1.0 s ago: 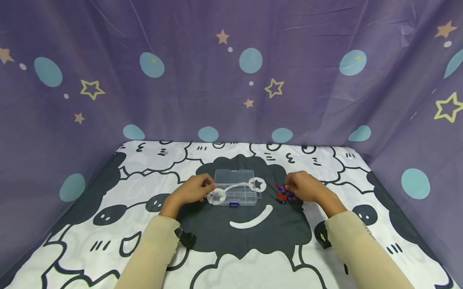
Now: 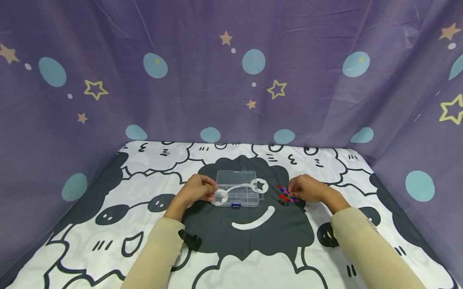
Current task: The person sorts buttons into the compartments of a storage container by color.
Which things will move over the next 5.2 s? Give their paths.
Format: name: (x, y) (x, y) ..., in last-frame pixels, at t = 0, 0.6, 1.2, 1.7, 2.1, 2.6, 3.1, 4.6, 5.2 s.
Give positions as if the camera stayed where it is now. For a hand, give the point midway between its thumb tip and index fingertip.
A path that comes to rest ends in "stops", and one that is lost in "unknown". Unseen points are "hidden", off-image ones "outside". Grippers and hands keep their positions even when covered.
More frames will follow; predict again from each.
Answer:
small purple button: (289, 193) (289, 193) (286, 190) (279, 189) (272, 189) (264, 188) (258, 189) (245, 190) (244, 192)
right hand: (285, 195) (286, 194) (284, 188) (275, 187) (269, 187) (260, 187) (255, 188) (241, 190) (247, 187)

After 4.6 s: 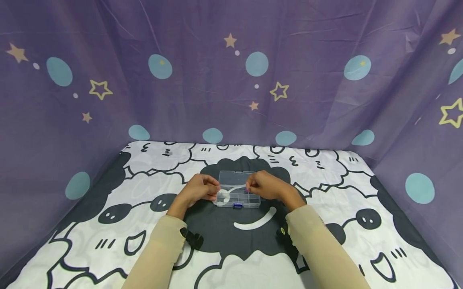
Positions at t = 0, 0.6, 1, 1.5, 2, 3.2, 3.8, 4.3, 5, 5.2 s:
small purple button: hidden hidden hidden hidden hidden (288, 194) (289, 192) (286, 188) (270, 180) (266, 179)
right hand: (243, 190) (249, 187) (258, 185) (267, 185) (275, 184) (283, 194) (285, 193) (281, 186) (265, 181) (261, 181)

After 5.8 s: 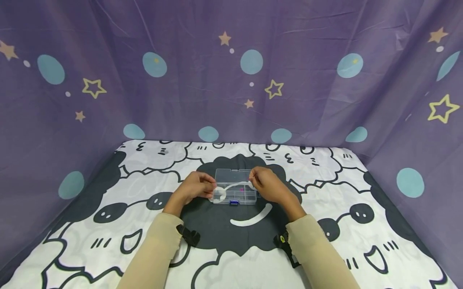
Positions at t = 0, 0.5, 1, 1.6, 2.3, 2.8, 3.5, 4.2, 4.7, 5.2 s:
small purple button: (250, 179) (245, 183) (240, 190) stops
small purple button: hidden hidden hidden hidden (282, 188) (282, 188) (284, 189) (284, 187) (275, 182) (259, 182)
right hand: (244, 180) (240, 182) (244, 179) (260, 174) (277, 185) (278, 189) (280, 189) (282, 185) (271, 181) (255, 181)

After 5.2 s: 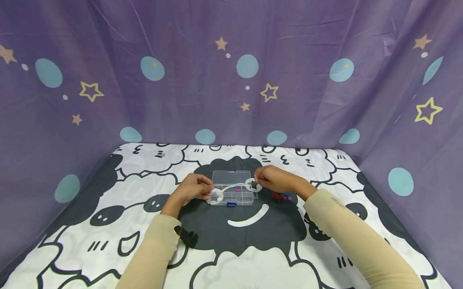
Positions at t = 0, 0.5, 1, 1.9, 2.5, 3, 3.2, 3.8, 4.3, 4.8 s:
small purple button: (256, 183) (243, 187) (238, 189) (238, 191) (238, 191) hidden hidden hidden hidden hidden
small purple button: (290, 198) (290, 198) (290, 198) (290, 198) (290, 198) (290, 198) (290, 198) (289, 198) (288, 196) (284, 192)
right hand: (252, 182) (240, 187) (235, 189) (252, 185) (277, 192) (288, 197) (287, 198) (286, 199) (287, 198) (281, 192)

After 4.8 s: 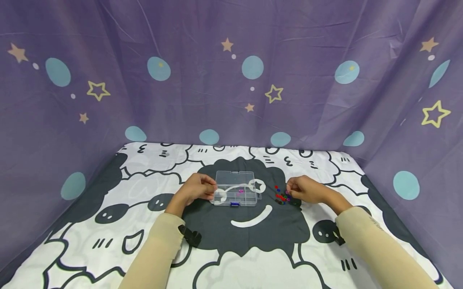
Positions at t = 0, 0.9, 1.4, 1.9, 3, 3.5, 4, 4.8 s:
small purple button: (287, 193) (271, 190) (262, 188) (254, 189) (245, 190) (243, 192) (243, 192) hidden
right hand: (285, 193) (268, 190) (260, 188) (250, 189) (241, 188) (252, 188) (263, 192) (286, 197)

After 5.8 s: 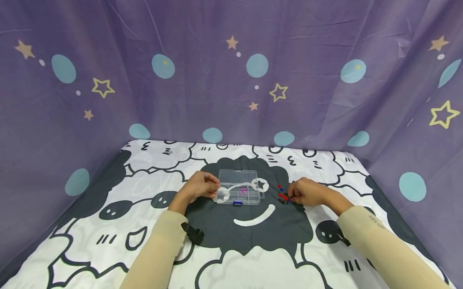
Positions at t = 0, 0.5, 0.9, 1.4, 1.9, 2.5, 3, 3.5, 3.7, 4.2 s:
small purple button: (290, 198) (291, 198) (291, 197) (287, 192) (276, 189) (261, 187) (251, 188) (246, 188) stops
right hand: (287, 199) (288, 199) (290, 198) (284, 194) (273, 190) (258, 189) (248, 189) (242, 188) (242, 187) (248, 186)

